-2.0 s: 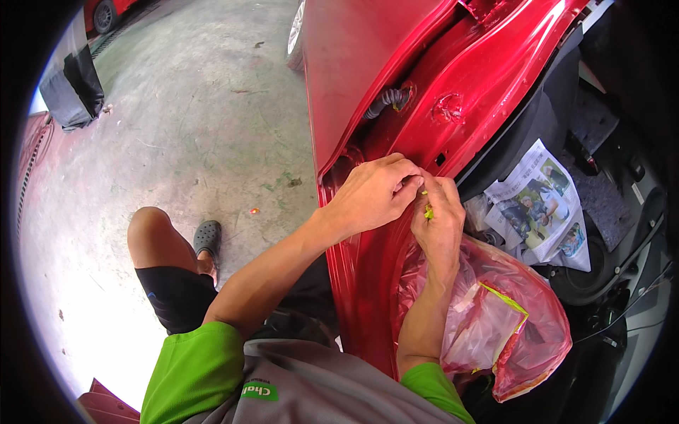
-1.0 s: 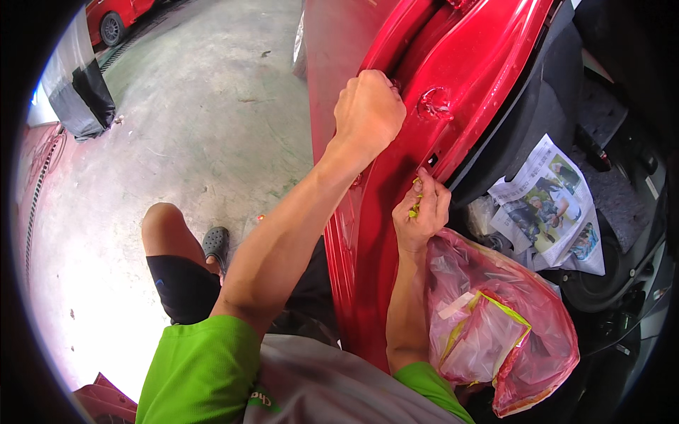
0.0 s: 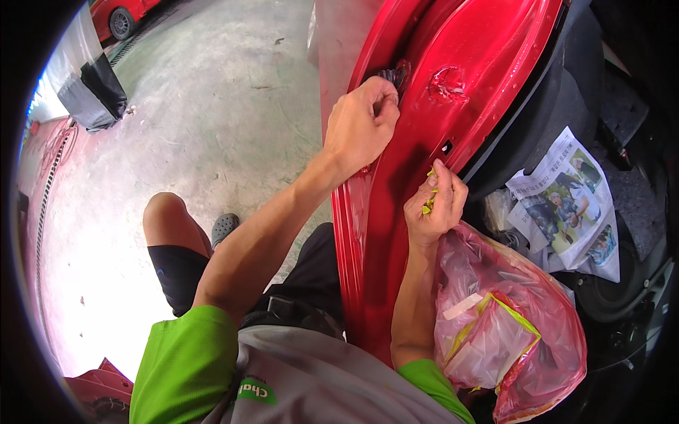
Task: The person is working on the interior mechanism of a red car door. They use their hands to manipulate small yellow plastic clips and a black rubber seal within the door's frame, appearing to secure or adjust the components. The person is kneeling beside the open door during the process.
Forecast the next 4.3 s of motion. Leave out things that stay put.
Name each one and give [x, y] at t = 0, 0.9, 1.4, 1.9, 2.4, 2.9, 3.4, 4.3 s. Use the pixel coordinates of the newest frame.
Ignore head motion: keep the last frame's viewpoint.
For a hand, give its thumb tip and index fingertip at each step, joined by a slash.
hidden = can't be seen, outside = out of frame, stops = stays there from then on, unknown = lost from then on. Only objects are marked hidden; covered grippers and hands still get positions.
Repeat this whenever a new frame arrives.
left hand: [387, 101]/[389, 100] [389, 102]/[391, 90] [390, 105]/[392, 89] [394, 102]/[392, 92] [390, 108]/[390, 97] [388, 109]/[386, 104] [385, 123]/[386, 102] [389, 131]/[388, 92]
right hand: [437, 175]/[439, 160] [438, 176]/[441, 160] [438, 176]/[442, 162] [441, 176]/[443, 160] [440, 174]/[444, 161] [441, 174]/[444, 160] [441, 174]/[445, 159] [431, 159]/[434, 166]

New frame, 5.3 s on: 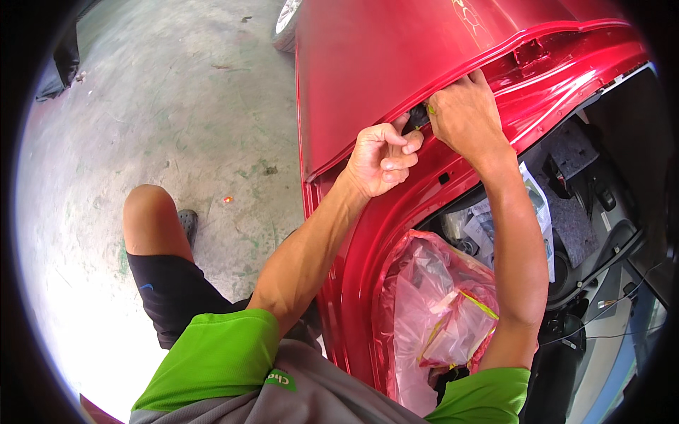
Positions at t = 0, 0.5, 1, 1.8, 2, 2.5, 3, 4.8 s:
crumpled wad of yellow tape: [431, 109] [430, 107] [423, 103] [412, 105] [418, 104] [433, 101] [440, 100] [466, 200]
small strip of yellow tape: [418, 127] hidden hidden hidden hidden hidden hidden [428, 104]
left hand: [398, 135]/[412, 107] [402, 141]/[415, 115] [405, 140]/[414, 113] [402, 137]/[412, 117] [405, 139]/[413, 122] [408, 163]/[403, 128] [405, 163]/[409, 135] [418, 108]/[414, 97]
right hand: [437, 102]/[436, 99] [439, 101]/[439, 97] [428, 100]/[432, 96] [423, 104]/[427, 100] [422, 105]/[426, 100] [439, 101]/[440, 99] [436, 98]/[443, 91] [465, 175]/[467, 187]

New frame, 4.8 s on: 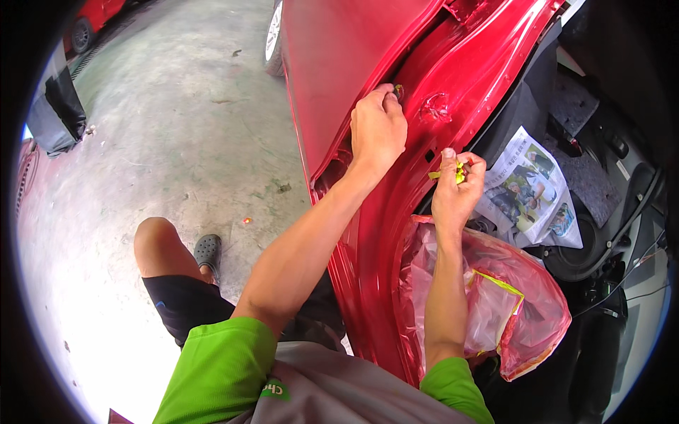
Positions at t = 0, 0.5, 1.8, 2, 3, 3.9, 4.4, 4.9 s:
crumpled wad of yellow tape: [458, 173] [451, 175] stops
right hand: [451, 148]/[456, 160] [441, 152]/[448, 162] [435, 157]/[443, 164] [435, 157]/[443, 165] [432, 154]/[440, 162] [434, 155]/[442, 163] stops

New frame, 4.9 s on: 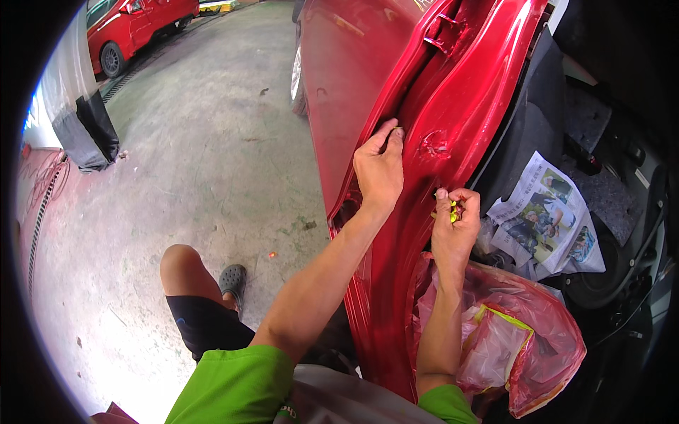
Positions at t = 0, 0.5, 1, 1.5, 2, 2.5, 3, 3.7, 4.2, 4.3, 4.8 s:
crumpled wad of yellow tape: [454, 211] [454, 211] [455, 211] [455, 211] [451, 218] [412, 231] [403, 235] stops
small strip of yellow tape: hidden [395, 144] [387, 160] [380, 163] [366, 184] [398, 208] hidden hidden hidden hidden hidden
left hand: [394, 131]/[394, 125] [389, 145]/[392, 145] [372, 168]/[377, 167] [360, 171]/[366, 171] [349, 186]/[356, 187] [378, 254]/[397, 225] [377, 148]/[380, 126] [385, 137]/[376, 135] [384, 131]/[380, 139] [383, 133]/[382, 136] [387, 139]/[385, 138]
right hand: [442, 191]/[449, 200] [442, 191]/[449, 199] [444, 189]/[451, 198] [443, 190]/[448, 192] [433, 196]/[436, 202] [401, 209]/[410, 215] [397, 215]/[404, 228] stops

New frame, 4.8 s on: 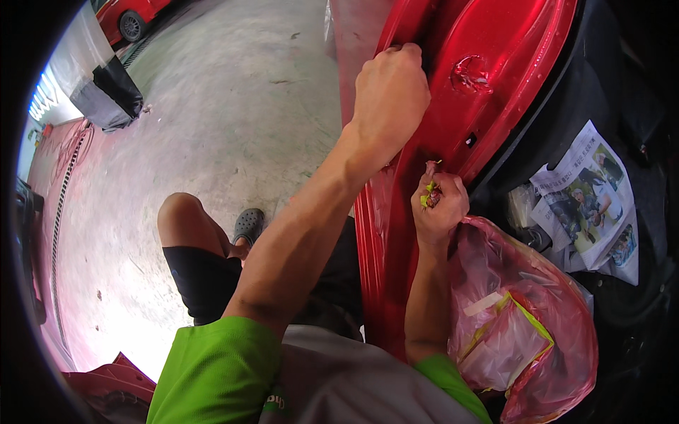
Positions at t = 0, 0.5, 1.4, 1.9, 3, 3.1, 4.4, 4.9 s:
left hand: [414, 69]/[411, 69] [403, 93]/[412, 75] [408, 61]/[410, 63] [404, 69]/[399, 63] [408, 79]/[413, 63] [406, 84]/[414, 70] [410, 71]/[408, 65] [412, 67]/[415, 59]

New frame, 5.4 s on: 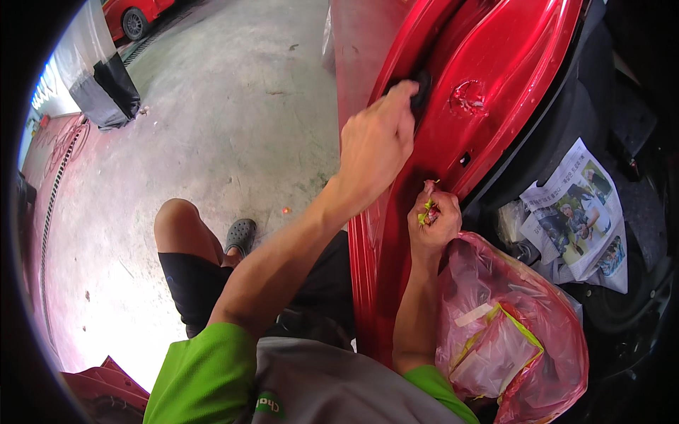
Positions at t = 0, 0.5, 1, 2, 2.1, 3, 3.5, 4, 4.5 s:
crumpled wad of yellow tape: [428, 212] [428, 213] [431, 216] [425, 227] [424, 229] [435, 216] [458, 171] [440, 144] [453, 148]
left hand: [403, 111]/[407, 97] [415, 79]/[409, 87] [411, 90]/[409, 78] [418, 151]/[427, 82] [407, 160]/[423, 95] [388, 161]/[401, 142] [447, 112]/[467, 104] [452, 90]/[465, 95] [453, 88]/[464, 90]
right hand: [422, 183]/[429, 198] [421, 187]/[428, 198] [422, 187]/[431, 200] [424, 211]/[432, 217] [426, 200]/[433, 216] [439, 190]/[444, 192] [459, 143]/[472, 131] [437, 114]/[450, 109] [448, 113]/[451, 111]

